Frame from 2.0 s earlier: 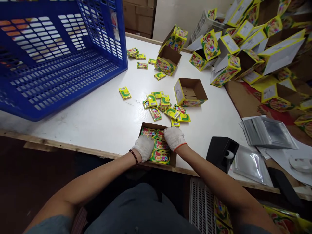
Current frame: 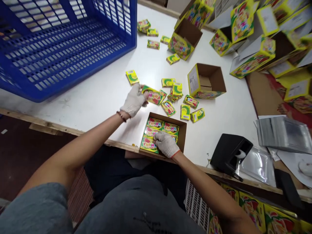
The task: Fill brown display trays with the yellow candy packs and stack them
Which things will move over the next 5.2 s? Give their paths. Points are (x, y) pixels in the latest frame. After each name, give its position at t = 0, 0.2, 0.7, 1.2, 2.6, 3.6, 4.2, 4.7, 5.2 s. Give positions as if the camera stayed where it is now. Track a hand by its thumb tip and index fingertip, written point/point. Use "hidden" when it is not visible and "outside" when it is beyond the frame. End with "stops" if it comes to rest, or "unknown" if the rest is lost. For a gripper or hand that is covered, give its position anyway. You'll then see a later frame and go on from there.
yellow candy pack: (168, 108) (168, 108) (168, 108) (168, 108) (168, 108) (168, 108) (168, 108) (179, 98) (166, 101)
yellow candy pack: (161, 96) (161, 96) (161, 96) (160, 94) (157, 115) (166, 121) (165, 147) (169, 149) (169, 149)
yellow candy pack: (152, 96) (155, 117) (167, 124) (154, 133) stops
left hand: (147, 93)/(146, 88) (153, 115)/(150, 105) (164, 127)/(168, 120) (163, 102)/(158, 91) (155, 115)/(157, 116) unknown
right hand: (155, 142)/(154, 144) (166, 128)/(163, 126) (170, 131)/(170, 123) (162, 136)/(158, 130) (164, 124)/(159, 122) (178, 126)/(171, 124) (169, 149)/(167, 146) (171, 129)/(171, 125) (177, 133)/(173, 132)

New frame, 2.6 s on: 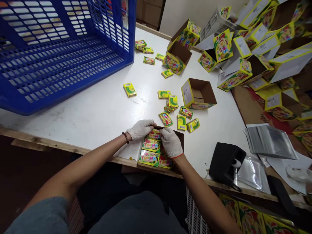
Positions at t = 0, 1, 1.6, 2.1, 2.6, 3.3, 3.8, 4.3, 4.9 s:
yellow candy pack: (165, 119) (165, 119) (165, 119) (177, 110) (165, 114) (173, 145) (173, 149) hidden hidden
yellow candy pack: (173, 101) (173, 101) (173, 101) (173, 101) (173, 101) (176, 96) (173, 136) (175, 137) (176, 137)
yellow candy pack: (156, 127) (167, 134) (165, 159) (169, 161) stops
right hand: (163, 136)/(158, 134) (178, 139)/(171, 136) (169, 162)/(166, 158) (171, 140)/(170, 137) (176, 144)/(173, 144) (174, 140)/(169, 137) (181, 136)/(177, 133) (189, 126)/(183, 123) (181, 127)/(185, 122)

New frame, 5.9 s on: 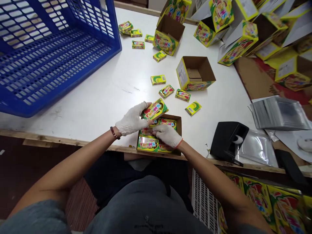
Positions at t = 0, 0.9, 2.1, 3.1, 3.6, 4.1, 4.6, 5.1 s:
yellow candy pack: (183, 95) (183, 95) (183, 95) (183, 95) (183, 95) (183, 95) (183, 95) (184, 102)
yellow candy pack: (193, 108) (193, 108) (193, 108) (193, 108) (191, 107) (193, 113) (168, 131) (168, 132)
yellow candy pack: (158, 80) (161, 77) (156, 116) (162, 145) hidden hidden hidden hidden
yellow candy pack: (155, 110) (149, 134) hidden hidden hidden hidden hidden hidden
yellow candy pack: (166, 91) (164, 91) (167, 119) (167, 143) (164, 147) stops
left hand: (151, 121)/(153, 107) (159, 86)/(161, 81) (149, 124)/(155, 108) (163, 144)/(162, 144) (166, 150)/(173, 147) (171, 125)/(173, 122) (167, 126)/(165, 129) (164, 132)/(166, 132)
right hand: (153, 132)/(151, 135) (162, 88)/(170, 84) (163, 116)/(163, 110) (170, 155)/(163, 151) (194, 107)/(194, 101) (189, 119)/(195, 103) (186, 102)/(185, 98) (184, 109)/(183, 98)

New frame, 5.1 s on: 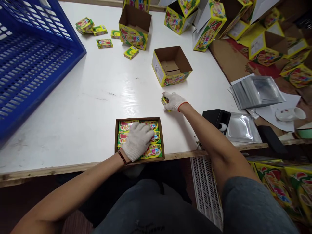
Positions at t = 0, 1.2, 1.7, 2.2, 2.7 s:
yellow candy pack: (165, 101) (144, 125) (141, 127) (140, 129) (143, 131)
yellow candy pack: (154, 136) (128, 127) (126, 130) (124, 132) (124, 133)
left hand: (149, 138)/(151, 138) (138, 140)/(139, 135) (137, 143)/(137, 140) (134, 143)/(136, 142) (132, 144)/(136, 139)
right hand: (167, 107)/(165, 96) (146, 133)/(144, 128) (143, 134)/(140, 131) (145, 136)/(143, 133) (150, 134)/(145, 131)

